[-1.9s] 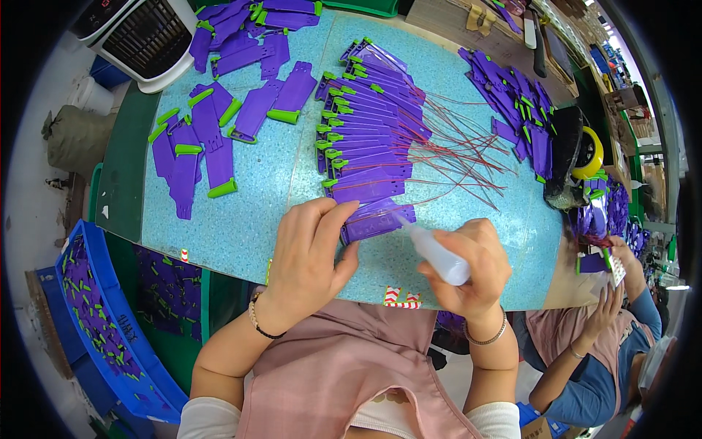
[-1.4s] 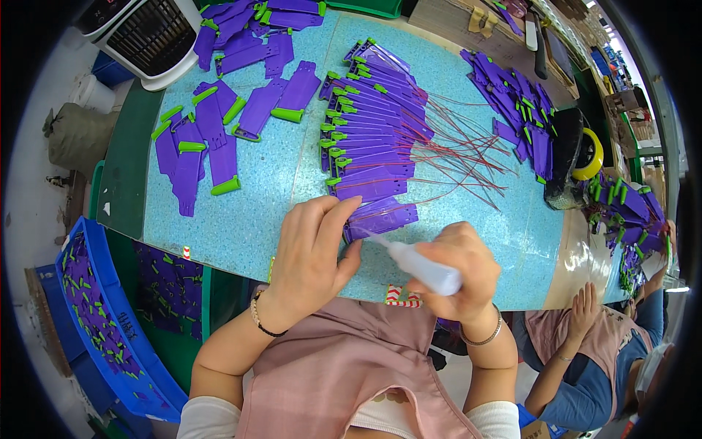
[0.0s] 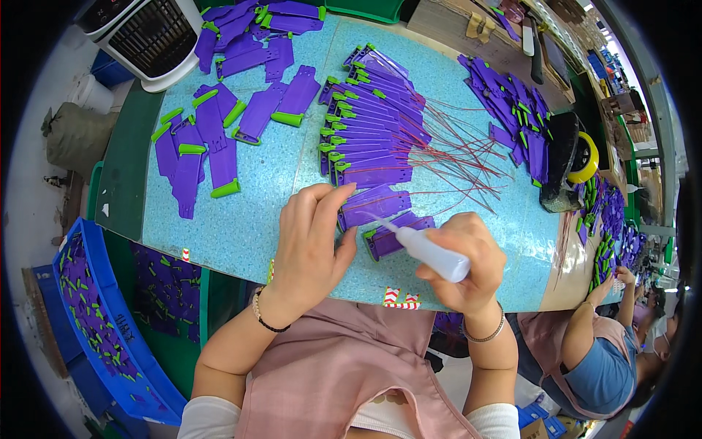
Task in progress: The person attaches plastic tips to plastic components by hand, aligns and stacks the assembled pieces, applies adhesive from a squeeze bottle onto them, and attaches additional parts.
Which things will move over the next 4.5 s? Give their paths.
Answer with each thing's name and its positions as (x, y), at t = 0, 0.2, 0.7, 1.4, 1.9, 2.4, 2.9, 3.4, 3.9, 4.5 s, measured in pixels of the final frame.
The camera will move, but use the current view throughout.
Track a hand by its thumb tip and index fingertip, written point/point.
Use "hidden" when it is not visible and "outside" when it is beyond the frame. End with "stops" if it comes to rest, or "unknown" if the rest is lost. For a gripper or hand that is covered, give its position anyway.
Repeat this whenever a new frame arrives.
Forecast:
translucent glue squeeze bottle: (433, 254) (410, 254) (449, 235) (426, 232) (424, 244) (441, 234) (437, 229) (414, 238) (454, 220) (435, 228)
purple plastic piece with green tip and wire: hidden (378, 208) (414, 259) stops
purple plastic piece with green tip and wire: (366, 196) (366, 196) (378, 198) (376, 198) (377, 203) (397, 240) stops
purple plastic piece with green tip and wire: hidden hidden (369, 185) (369, 185) (369, 185) (373, 189) (374, 190) (375, 189) (386, 217) (386, 217)
right hand: (401, 265)/(429, 231) (389, 268)/(410, 233) (423, 245)/(450, 213) (405, 243)/(428, 210) (399, 257)/(423, 222) (413, 243)/(440, 212) (413, 234)/(434, 206) (389, 253)/(408, 217) (424, 233)/(453, 200) (410, 236)/(431, 205)

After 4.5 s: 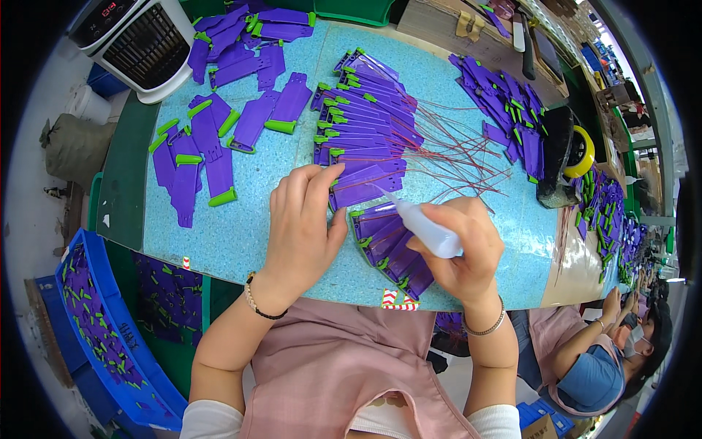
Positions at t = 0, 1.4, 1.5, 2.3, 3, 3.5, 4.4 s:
translucent glue squeeze bottle: (429, 229) (427, 229) (432, 228) (403, 226) (426, 223) (414, 215) (446, 209)
purple plastic piece with green tip and wire: (366, 189) (375, 216) stops
purple plastic piece with green tip and wire: (362, 176) (367, 182) (366, 182) (367, 182) (378, 218) stops
purple plastic piece with green tip and wire: hidden hidden hidden (362, 169) (366, 181) (367, 181) (382, 205)
left hand: (336, 212)/(338, 165) (338, 202)/(345, 159) (338, 202)/(344, 159) (337, 202)/(344, 158) (335, 200)/(337, 155) (337, 201)/(339, 156) (340, 190)/(353, 147)
right hand: (404, 237)/(423, 207) (401, 238)/(423, 207) (405, 237)/(427, 206) (387, 239)/(404, 204) (401, 234)/(423, 203) (399, 223)/(414, 197) (423, 216)/(448, 187)

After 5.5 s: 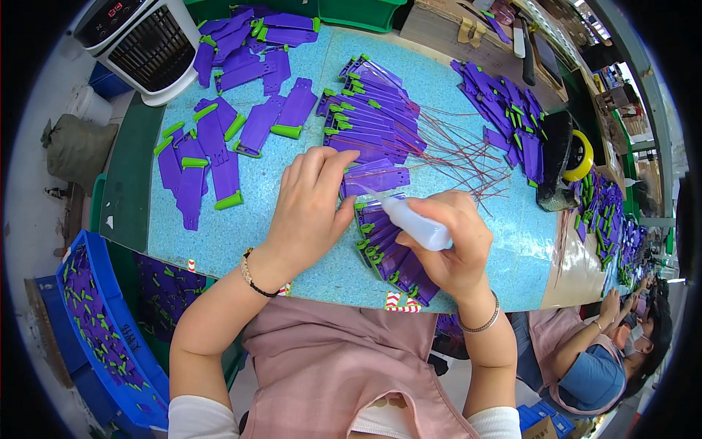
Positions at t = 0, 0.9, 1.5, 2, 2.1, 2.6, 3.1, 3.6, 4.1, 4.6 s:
translucent glue squeeze bottle: (417, 223) (429, 219) (431, 207) (443, 210) (472, 196) (434, 211) (422, 203) (402, 213) (441, 204) (436, 210)
purple plastic piece with green tip and wire: (375, 181) (383, 208) (383, 208) (383, 208) (383, 208) hidden hidden hidden hidden hidden
purple plastic piece with green tip and wire: (367, 168) (366, 177) (365, 178) (378, 193) (383, 202) (383, 202) (383, 202) hidden hidden hidden
purple plastic piece with green tip and wire: hidden hidden hidden (378, 153) (378, 153) (374, 167) (378, 171) (377, 170) (382, 206) (382, 206)
left hand: (344, 200)/(354, 155) (342, 196)/(354, 153) (340, 197)/(351, 146) (340, 202)/(360, 148) (342, 196)/(364, 142) (341, 186)/(356, 143) (348, 189)/(361, 143) (345, 189)/(359, 140) (340, 180)/(354, 141) unknown
right hand: (394, 233)/(413, 202) (402, 229)/(424, 201) (409, 219)/(425, 190) (413, 222)/(437, 189) (438, 208)/(467, 179) (406, 221)/(428, 193) (403, 214)/(419, 187) (391, 224)/(404, 192) (414, 214)/(437, 185) (408, 218)/(429, 189)

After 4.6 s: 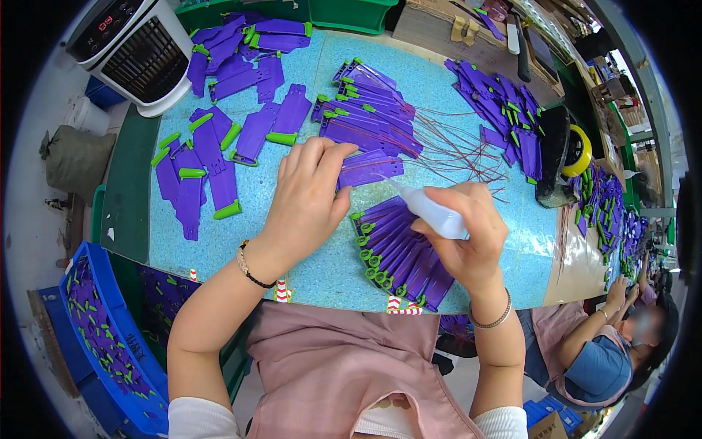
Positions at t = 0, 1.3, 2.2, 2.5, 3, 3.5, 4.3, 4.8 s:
translucent glue squeeze bottle: (434, 213) (433, 207) (427, 206) (392, 210) (446, 197) (434, 207) (408, 204) (439, 198)
purple plastic piece with green tip and wire: hidden (367, 165) (367, 169) (370, 169) (378, 196) (378, 196) hidden hidden
purple plastic piece with green tip and wire: hidden hidden hidden (362, 156) (372, 157) (369, 166) (371, 170) (377, 186)
purple plastic piece with green tip and wire: hidden hidden hidden hidden hidden (346, 124) (346, 124) (368, 160)
right hand: (408, 221)/(427, 192) (409, 217)/(431, 186) (402, 215)/(418, 184) (380, 223)/(387, 191) (419, 207)/(444, 176) (409, 216)/(427, 190) (386, 216)/(400, 183) (416, 204)/(439, 176)

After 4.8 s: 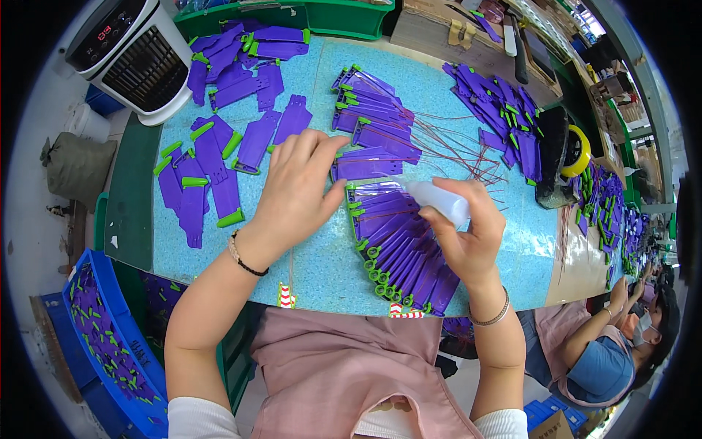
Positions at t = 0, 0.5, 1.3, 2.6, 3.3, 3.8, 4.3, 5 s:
translucent glue squeeze bottle: (439, 203) (433, 209) (394, 205) (419, 188) (457, 176) (431, 189) (428, 185) (402, 185)
purple plastic piece with green tip and wire: (369, 167) (369, 167) (370, 168) (379, 190) hidden hidden hidden hidden
purple plastic piece with green tip and wire: (388, 144) (388, 144) (388, 144) (375, 158) (381, 183) (381, 183) (381, 183) hidden
purple plastic piece with green tip and wire: hidden hidden hidden hidden (377, 129) (372, 154) stops
left hand: (335, 183)/(344, 142) (338, 182)/(346, 141) (338, 183)/(347, 137) (346, 173)/(356, 131) (351, 185)/(366, 138) (342, 164)/(355, 124) stops
right hand: (417, 210)/(439, 182) (411, 219)/(428, 190) (382, 218)/(388, 188) (402, 199)/(414, 171) (430, 185)/(454, 157) (405, 200)/(426, 171) (407, 192)/(423, 167) (388, 196)/(400, 165)

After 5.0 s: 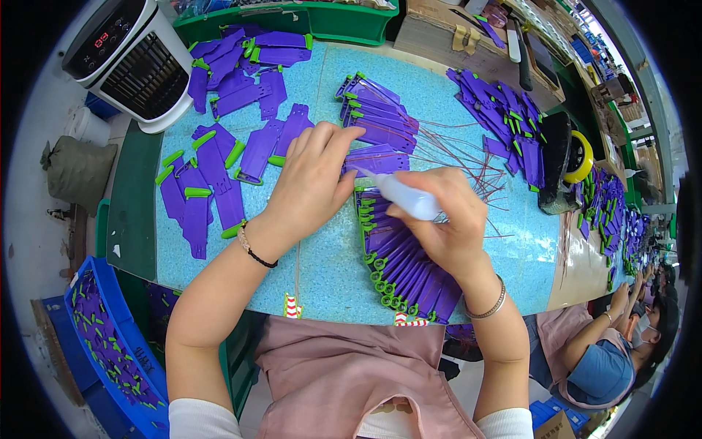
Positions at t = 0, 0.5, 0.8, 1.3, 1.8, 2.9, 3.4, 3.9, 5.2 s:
translucent glue squeeze bottle: (407, 196) (452, 184) (428, 195) (433, 183) (407, 188) (441, 185) (435, 181) (459, 166) (421, 175)
purple plastic piece with green tip and wire: (377, 164) (382, 193) (382, 193) (382, 193) hidden hidden hidden hidden hidden
purple plastic piece with green tip and wire: (384, 136) (382, 153) (378, 156) (377, 156) (379, 156) (386, 182) (386, 182) hidden hidden
purple plastic piece with green tip and wire: hidden hidden hidden hidden (380, 127) (378, 150) (379, 151) (381, 173) (381, 173)
left hand: (346, 174)/(360, 132) (350, 164)/(363, 126) (348, 170)/(360, 131) (349, 171)/(359, 129) (348, 170)/(359, 126) (349, 163)/(359, 125) (351, 165)/(360, 124) (346, 157)/(360, 117) (346, 163)/(356, 120)
right hand: (392, 207)/(405, 177) (430, 192)/(451, 166) (410, 207)/(429, 179) (415, 194)/(429, 166) (392, 200)/(406, 169) (413, 196)/(429, 170) (413, 191)/(428, 162) (432, 177)/(452, 149) (399, 187)/(418, 155)

